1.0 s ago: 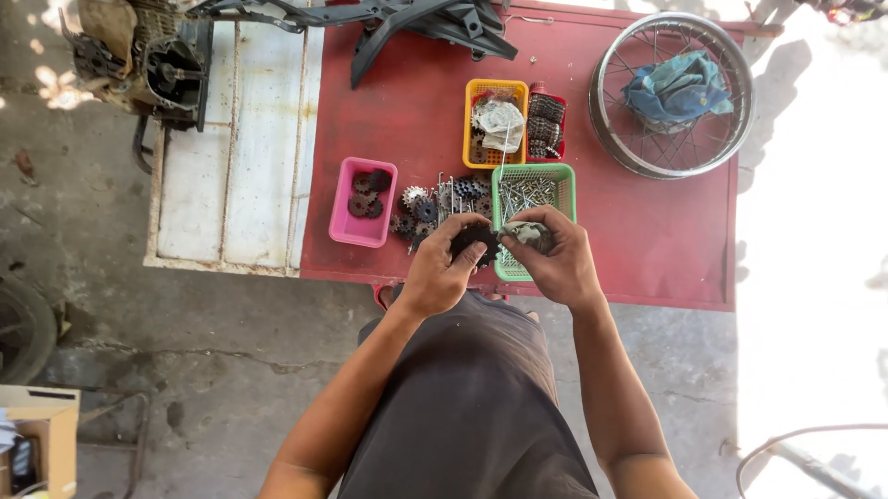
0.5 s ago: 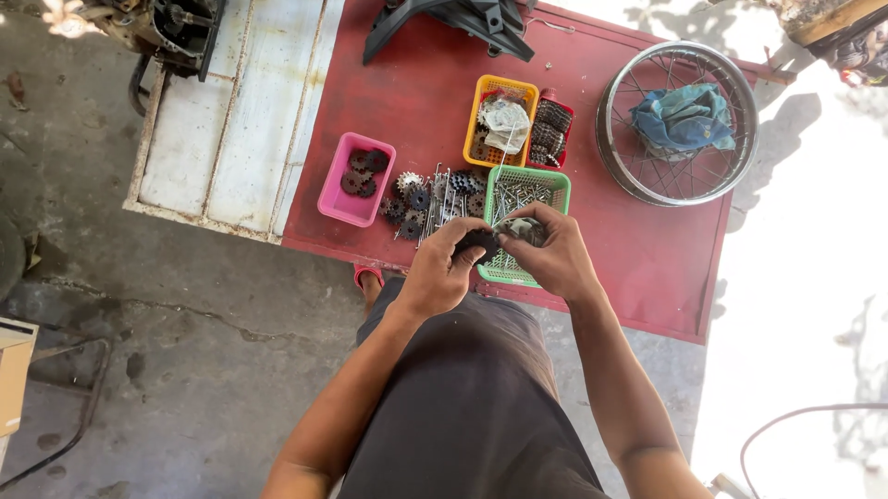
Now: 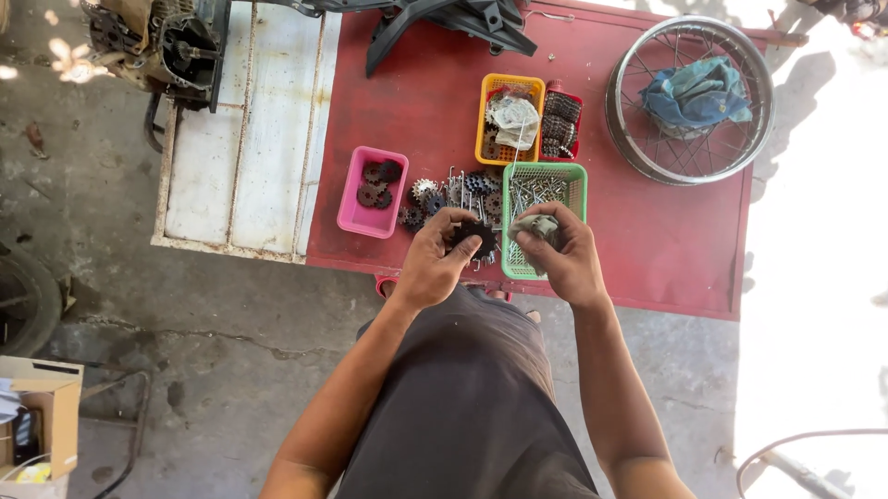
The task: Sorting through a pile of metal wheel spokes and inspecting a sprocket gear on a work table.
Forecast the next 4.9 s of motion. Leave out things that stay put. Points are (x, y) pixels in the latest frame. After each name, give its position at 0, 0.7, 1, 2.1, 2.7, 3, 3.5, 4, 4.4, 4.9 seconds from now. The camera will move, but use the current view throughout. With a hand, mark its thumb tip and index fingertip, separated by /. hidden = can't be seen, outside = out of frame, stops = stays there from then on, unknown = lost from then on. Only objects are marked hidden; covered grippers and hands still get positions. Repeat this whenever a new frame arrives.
small black sprocket gear: (473, 241) (469, 239) (474, 248) (480, 243) (485, 253) (480, 250) (482, 251) (489, 247) (498, 248) (495, 253)
crumpled gray-green rag: (537, 230) (519, 236) (523, 234) (528, 241) (531, 248) (533, 230) (526, 247) (544, 235) (545, 239) (537, 249)
left hand: (478, 240)/(478, 223) (477, 239)/(483, 225) (483, 247)/(485, 230) (489, 250)/(492, 224) (496, 258)/(494, 236) (493, 253)/(494, 231) (493, 254)/(498, 234) (494, 248)/(504, 226) (506, 255)/(495, 228) (505, 261)/(497, 236)
right hand: (520, 236)/(522, 222) (498, 247)/(500, 228) (510, 230)/(506, 216) (509, 243)/(513, 222) (511, 251)/(516, 232) (517, 233)/(513, 216) (506, 251)/(516, 226) (526, 233)/(532, 214) (528, 244)/(534, 221) (518, 257)/(524, 232)

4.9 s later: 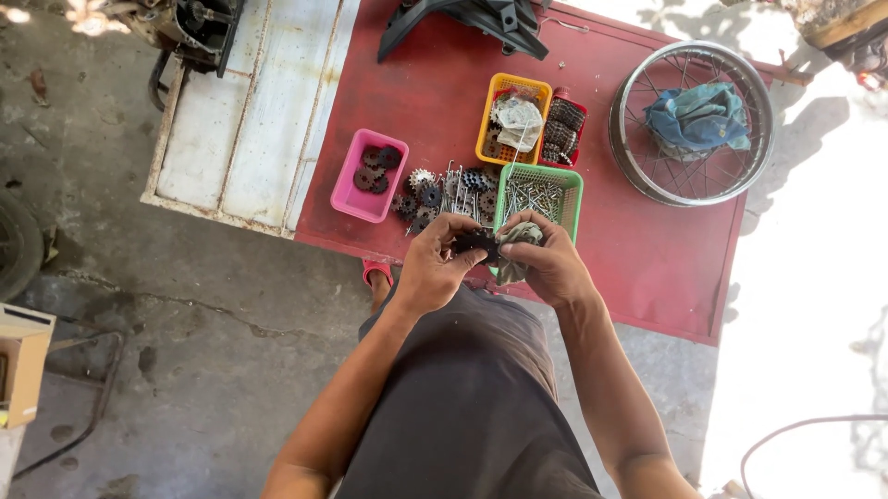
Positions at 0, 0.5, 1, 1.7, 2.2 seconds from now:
small black sprocket gear: (477, 245) (482, 240) (486, 243) (473, 235) (479, 226)
crumpled gray-green rag: (519, 245) (532, 239) (536, 241) (531, 214) (525, 229)
left hand: (486, 254)/(482, 228) (488, 246)/(492, 215) (494, 249)/(501, 227) (482, 236)/(482, 215) (493, 235)/(498, 211)
right hand: (499, 252)/(508, 227) (530, 228)/(531, 214) (514, 250)/(530, 226) (510, 216)/(518, 200) (508, 229)/(510, 224)

